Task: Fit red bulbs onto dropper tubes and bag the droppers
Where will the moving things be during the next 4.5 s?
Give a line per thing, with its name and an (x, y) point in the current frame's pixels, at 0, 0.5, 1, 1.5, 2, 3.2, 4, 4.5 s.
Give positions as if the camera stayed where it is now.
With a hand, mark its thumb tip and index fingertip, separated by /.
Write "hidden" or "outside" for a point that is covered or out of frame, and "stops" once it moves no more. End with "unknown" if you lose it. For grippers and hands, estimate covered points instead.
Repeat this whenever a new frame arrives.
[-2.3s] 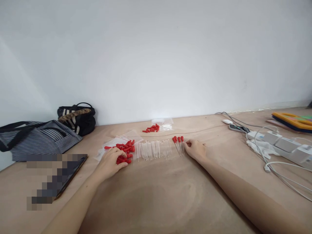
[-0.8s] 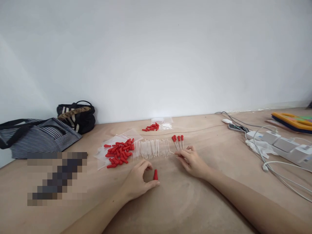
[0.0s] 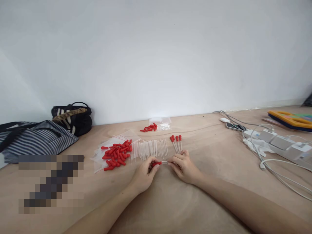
red rubber bulb: (156, 163) (154, 167) (154, 171) (153, 169) (152, 169) (180, 139) stops
clear dropper tube: (166, 162) (164, 166) (165, 170) (165, 167) (163, 167) (184, 147) hidden hidden
red rubber bulb: hidden hidden hidden hidden hidden (119, 161) (139, 163) (145, 164)
left hand: (158, 165)/(159, 165) (159, 169)/(159, 165) (160, 172)/(162, 169) (159, 171)/(160, 168) (160, 171)/(160, 170) (124, 163)/(125, 164) (141, 166)/(144, 167) (154, 175)/(164, 173)
right hand: (171, 164)/(169, 165) (169, 167)/(165, 169) (170, 170)/(165, 172) (168, 169)/(164, 167) (168, 169)/(163, 170) (185, 142)/(183, 144) (167, 145)/(169, 145) (175, 144)/(175, 147)

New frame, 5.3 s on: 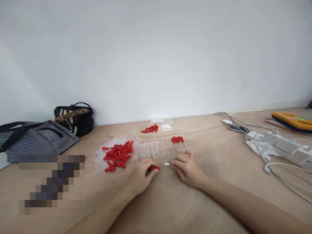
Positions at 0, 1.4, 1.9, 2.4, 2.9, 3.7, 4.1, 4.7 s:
red rubber bulb: (155, 168) (156, 170) (157, 172) (155, 171) (188, 136) (185, 139) stops
clear dropper tube: (169, 164) (166, 170) (168, 171) (166, 169) (193, 143) (190, 148) stops
left hand: (157, 170)/(158, 171) (162, 172)/(158, 172) (163, 174)/(161, 175) (162, 173)/(160, 173) (135, 160)/(135, 156) (129, 154)/(125, 156) (126, 156)/(126, 154) (135, 156)/(134, 150)
right hand: (175, 166)/(169, 165) (175, 171)/(165, 170) (173, 172)/(164, 173) (170, 168)/(167, 171) (192, 141)/(192, 145) (172, 144)/(175, 149) (166, 145)/(168, 146) (181, 149)/(183, 153)

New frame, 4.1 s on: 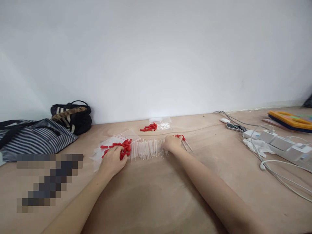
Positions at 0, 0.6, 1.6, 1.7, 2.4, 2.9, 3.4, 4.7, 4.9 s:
red rubber bulb: (122, 155) (125, 154) (155, 167) (156, 167) (154, 165) (156, 169) (154, 170) (187, 138) (188, 138)
clear dropper tube: hidden (179, 148) (167, 165) (166, 165) (165, 164) (165, 168) (165, 169) (191, 146) (194, 147)
left hand: (125, 154)/(124, 153) (134, 154)/(133, 148) (159, 168)/(161, 168) (159, 168)/(161, 168) (159, 167)/(160, 165) (161, 171)/(161, 168) (160, 172)/(162, 170) (125, 163)/(124, 161) (124, 163)/(122, 164)
right hand: (165, 144)/(166, 145) (180, 148)/(182, 152) (173, 166)/(166, 164) (172, 166)/(165, 164) (170, 168)/(163, 166) (174, 170)/(162, 169) (171, 170)/(161, 171) (185, 141)/(185, 143) (170, 144)/(171, 147)

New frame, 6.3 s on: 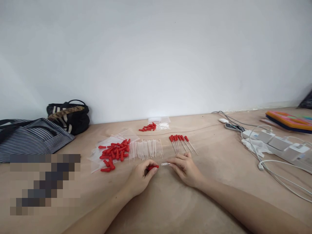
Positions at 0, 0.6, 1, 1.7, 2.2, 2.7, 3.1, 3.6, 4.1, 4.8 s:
red rubber bulb: (153, 168) (152, 168) (152, 168) (154, 173) (153, 170) (191, 138) (188, 138) stops
clear dropper tube: (166, 164) (162, 166) (163, 168) (165, 171) (165, 169) (196, 143) (192, 146) stops
red rubber bulb: hidden hidden hidden hidden hidden hidden (114, 158) (120, 157) (133, 162) (154, 169)
left hand: (157, 169)/(158, 169) (157, 168)/(157, 166) (158, 170)/(157, 167) (160, 175)/(161, 172) (159, 171)/(159, 165) (128, 154)/(127, 152) (121, 157)/(122, 158) (123, 158)/(124, 160) (158, 185)/(160, 188) (157, 171)/(158, 172)
right hand: (172, 165)/(167, 164) (169, 171)/(163, 169) (170, 171)/(162, 170) (168, 172)/(163, 173) (167, 169)/(162, 170) (196, 142)/(193, 144) (191, 142)/(190, 143) (162, 147)/(164, 148) (160, 143)/(162, 145) (177, 163)/(171, 161)

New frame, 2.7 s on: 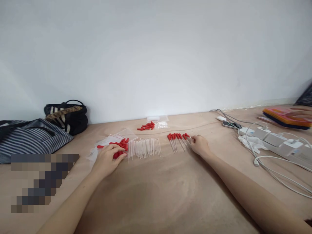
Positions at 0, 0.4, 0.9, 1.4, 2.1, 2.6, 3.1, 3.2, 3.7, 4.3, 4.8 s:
red rubber bulb: hidden (111, 157) (118, 156) (132, 161) (152, 167) (151, 163) (151, 162) (151, 162) (149, 165) (151, 169) (151, 170)
clear dropper tube: hidden hidden hidden hidden (168, 154) (160, 162) (160, 164) (161, 162) (159, 164) (161, 168) (161, 168)
left hand: (126, 153)/(125, 151) (119, 157)/(120, 157) (121, 157)/(122, 159) (155, 182)/(157, 186) (155, 169)/(155, 170) (154, 164)/(154, 165) (154, 164)/(154, 163) (154, 165)/(154, 163) (154, 165)/(154, 164) (156, 171)/(156, 169) (158, 172)/(158, 170)
right hand: (193, 140)/(190, 142) (188, 140)/(187, 141) (160, 145)/(162, 147) (157, 142)/(160, 143) (174, 160)/(168, 159) (168, 168)/(163, 167) (169, 169)/(162, 169) (169, 167)/(163, 167) (165, 170)/(163, 169) (170, 169)/(162, 170) (166, 169)/(162, 172)

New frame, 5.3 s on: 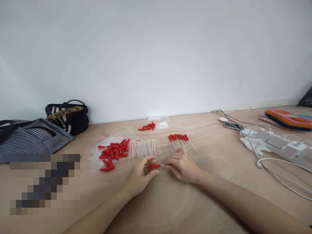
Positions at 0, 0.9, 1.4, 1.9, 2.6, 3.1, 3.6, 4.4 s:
red rubber bulb: (155, 166) (189, 138) stops
clear dropper tube: (165, 166) (194, 145) stops
red rubber bulb: hidden (118, 156) (125, 151) (152, 167) (153, 166) (153, 164) (154, 169) (155, 169)
clear dropper tube: hidden hidden hidden (162, 142) (164, 164) (163, 166) (164, 169) (165, 168)
left hand: (156, 170)/(155, 159) (123, 157)/(122, 156) (126, 152)/(127, 153) (154, 169)/(155, 168) (156, 167)/(158, 168) (158, 167)/(157, 166) (160, 171)/(158, 170) (159, 173)/(158, 163)
right hand: (170, 164)/(168, 166) (192, 142)/(193, 144) (159, 148)/(160, 146) (163, 146)/(162, 143) (169, 167)/(164, 166) (168, 170)/(163, 172) (172, 170)/(163, 171) (167, 170)/(161, 168)

